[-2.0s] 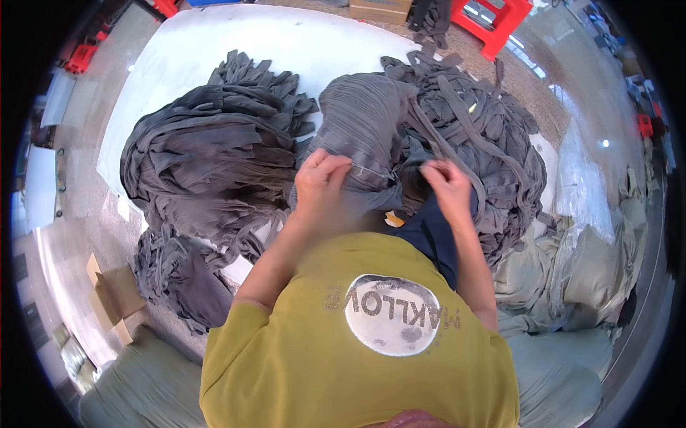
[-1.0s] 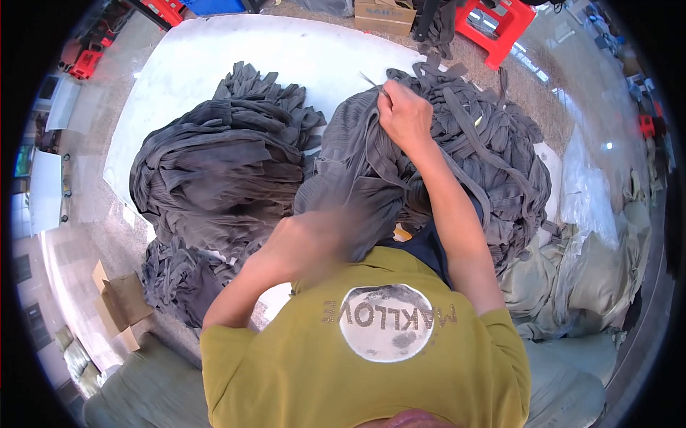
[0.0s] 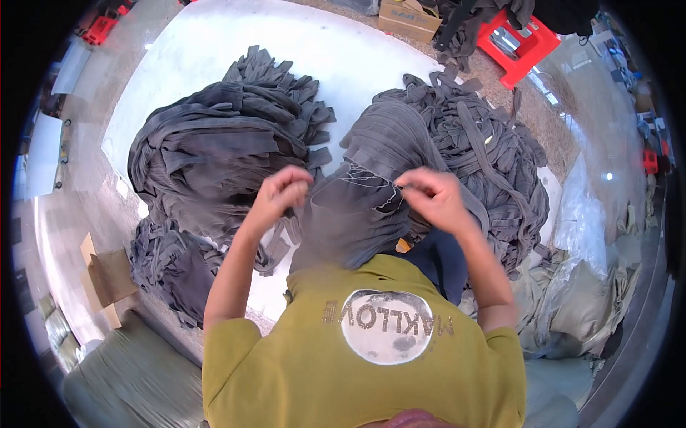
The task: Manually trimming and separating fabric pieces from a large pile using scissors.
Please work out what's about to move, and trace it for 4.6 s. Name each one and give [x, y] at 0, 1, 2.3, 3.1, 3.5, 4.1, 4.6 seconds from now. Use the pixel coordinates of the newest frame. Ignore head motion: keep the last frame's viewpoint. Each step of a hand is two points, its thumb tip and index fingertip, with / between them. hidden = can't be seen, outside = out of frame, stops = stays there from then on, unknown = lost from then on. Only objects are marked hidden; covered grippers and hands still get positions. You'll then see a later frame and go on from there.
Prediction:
small metal thread snips: [403, 186] [413, 189] [361, 164] [433, 205] [466, 226] [423, 200] [393, 184]
gray ribbed fabric piece with straps: [370, 182] [354, 165] [327, 142] [353, 147] [360, 151] [328, 148] [314, 150]
left hand: [304, 188]/[310, 184] [294, 111]/[297, 106] [282, 102]/[279, 100] [295, 105]/[292, 107] [299, 84]/[299, 82] [214, 105]/[214, 102] [202, 98]/[203, 98]
right hand: [407, 192]/[402, 185] [398, 193]/[400, 193] [348, 167]/[346, 173] [419, 159]/[418, 169] [450, 227]/[446, 240] [570, 260]/[564, 273] [384, 189]/[387, 183]

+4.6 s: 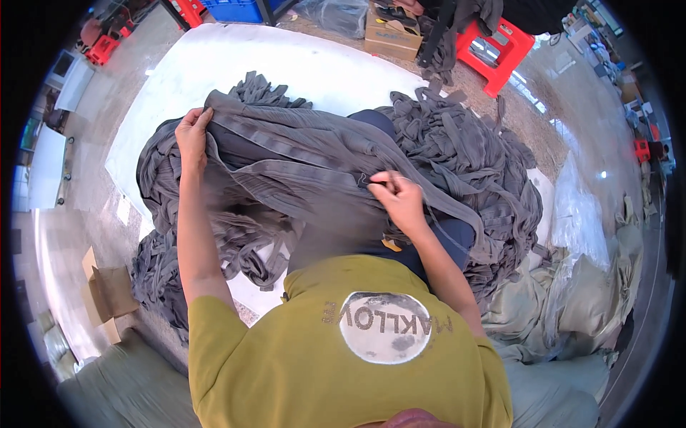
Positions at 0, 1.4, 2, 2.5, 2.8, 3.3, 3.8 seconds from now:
gray ribbed fabric piece with straps: [311, 166] [284, 151] [215, 166] hidden hidden hidden hidden
bundle of stacked gray fabric pieces: [204, 193] [204, 193] [204, 193] [204, 193] [269, 120] [224, 148] [253, 153]
left hand: [209, 109]/[210, 109] [149, 85]/[149, 86] [107, 144]/[94, 145] [436, 149]/[439, 142] [282, 196]/[275, 164] [215, 181]/[209, 166] [196, 136]/[186, 137]
right hand: [374, 188]/[376, 183] [525, 218]/[524, 217] outside [488, 229]/[488, 235] [467, 169]/[475, 169] [467, 188]/[478, 178] [486, 186]/[486, 193]

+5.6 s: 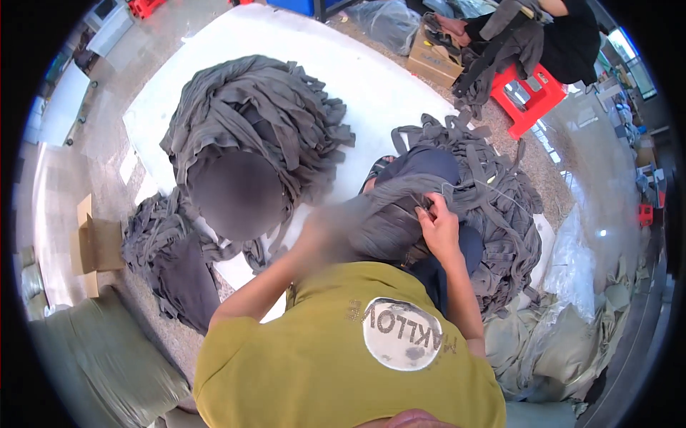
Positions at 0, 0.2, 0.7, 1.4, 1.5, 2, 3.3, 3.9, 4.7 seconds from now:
small metal thread snips: [426, 203] [433, 207] [424, 205] [411, 202] [408, 201] hidden [425, 172] [416, 182] [457, 153]
gray ribbed fabric piece with straps: [388, 219] [394, 213] [412, 220] [406, 210] [402, 207] [400, 222] [402, 211] [404, 221] [414, 198]
left hand: [343, 210]/[337, 201] [331, 205]/[331, 201] [389, 213]/[396, 196] [380, 192]/[378, 180] [379, 185]/[374, 175] [391, 198]/[396, 187] [395, 174]/[400, 168] [391, 185]/[401, 177] [397, 214]/[403, 197]
right hand: [423, 208]/[429, 193] [425, 208]/[431, 198] [437, 201]/[441, 196] [407, 206]/[405, 200] [402, 205]/[399, 199] [420, 183]/[423, 176] [428, 181]/[420, 187] [426, 183]/[425, 195] [448, 154]/[451, 153]

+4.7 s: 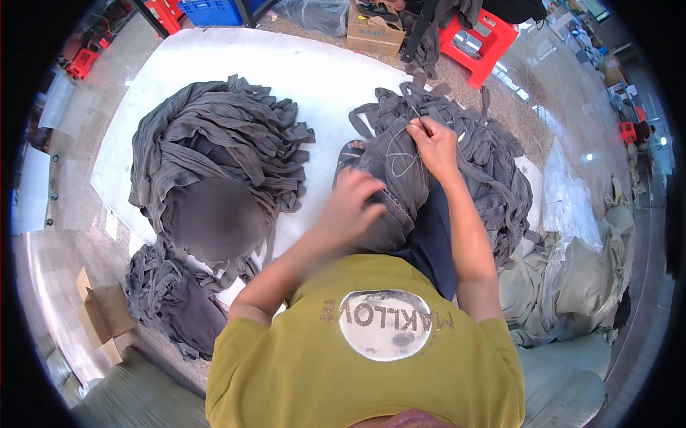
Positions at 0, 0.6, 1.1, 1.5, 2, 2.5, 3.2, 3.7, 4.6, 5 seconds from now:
small metal thread snips: [422, 124] [437, 130] [413, 195] [410, 197] [398, 185] [386, 173] [414, 94] [415, 225] [452, 124] [477, 113]
gray ribbed fabric piece with straps: [388, 182] [393, 176] [391, 172] [392, 173] [390, 177] [387, 178] [373, 181] [373, 191] [387, 170] [394, 173]
left hand: [374, 203]/[376, 185] [378, 210]/[387, 181] [386, 201]/[386, 188] [383, 199]/[381, 189] [376, 199]/[374, 192] [376, 204]/[373, 197] [333, 213]/[321, 190] [368, 161]/[358, 165] [368, 158]/[374, 141] [369, 222]/[372, 204]
right hand: [413, 127]/[416, 126] [426, 135]/[430, 132] [404, 198]/[407, 207] [403, 202]/[407, 209] [425, 160]/[425, 169] [391, 167]/[394, 166] [411, 99]/[416, 99] [412, 226]/[415, 220] [438, 134]/[446, 141] [462, 111]/[465, 117]

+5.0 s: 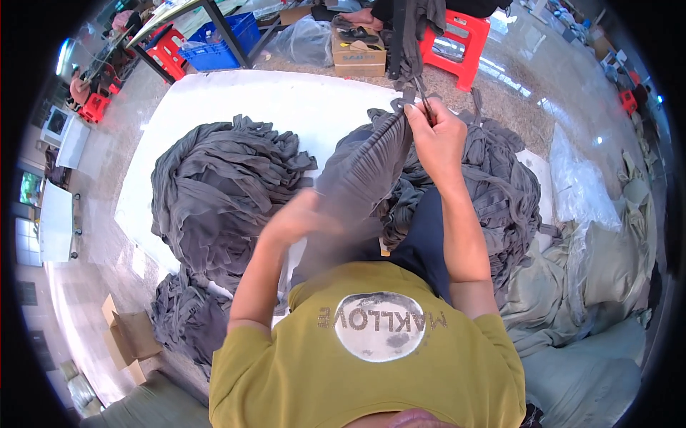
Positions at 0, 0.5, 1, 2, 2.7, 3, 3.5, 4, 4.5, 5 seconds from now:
small metal thread snips: [426, 106] [432, 151] [417, 184] [414, 213] [432, 227] [480, 215] [423, 196] [431, 185] [419, 222] [423, 219]
gray ribbed fabric piece with straps: [359, 177] [349, 193] [356, 190] [360, 189] [359, 192] [358, 191] [356, 197] [354, 194] [365, 190] [361, 193]
left hand: [345, 225]/[350, 210] [350, 183]/[368, 168] [361, 207]/[371, 184] [391, 204]/[393, 190] [394, 214]/[395, 194] [386, 205]/[387, 189] [382, 231]/[389, 212] [391, 201]/[399, 183] [393, 206]/[394, 185] [396, 216]/[395, 190]
right hand: [409, 108]/[417, 113] [414, 155]/[410, 162] [413, 190]/[415, 207] [408, 222]/[409, 226] [419, 237]/[421, 243] [458, 218]/[458, 226] [411, 197]/[417, 199] [419, 198]/[420, 200] [418, 229]/[412, 238] [417, 223]/[411, 230]

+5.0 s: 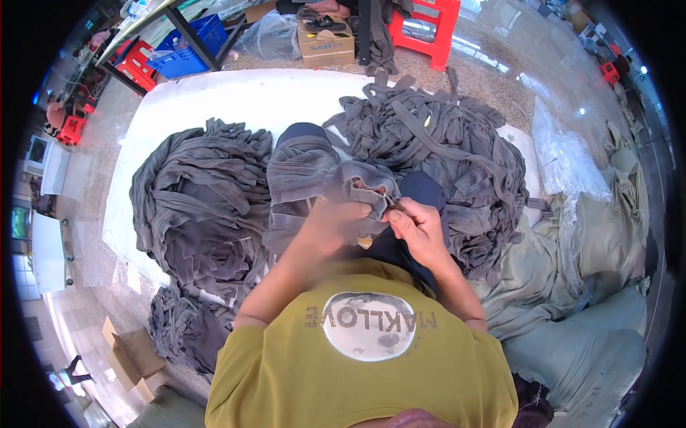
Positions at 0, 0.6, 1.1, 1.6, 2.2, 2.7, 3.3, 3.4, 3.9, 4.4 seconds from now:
small metal thread snips: [397, 208] [397, 215] [417, 233] [416, 149] [479, 78] [436, 129] [305, 190] [279, 204] hidden hidden
gray ribbed fabric piece with straps: [327, 187] [325, 195] [322, 190] [332, 203] [334, 181] [323, 217] [303, 216] [301, 218] [274, 206] [256, 200]
left hand: [366, 208]/[364, 181] [374, 195]/[381, 188] [357, 174]/[358, 163] [370, 249]/[374, 234] [307, 282]/[302, 271] [275, 282]/[285, 259] [286, 192]/[294, 183] [282, 187]/[288, 182] [206, 172]/[208, 168] [189, 161]/[192, 158]
right hand: [390, 213]/[385, 220] [385, 221]/[388, 215] [397, 228]/[401, 232] [410, 149]/[413, 148] [471, 86]/[477, 86] [430, 128]/[432, 130] [304, 195]/[296, 187] [288, 202]/[286, 196] [282, 166]/[280, 168] [259, 220]/[262, 215]

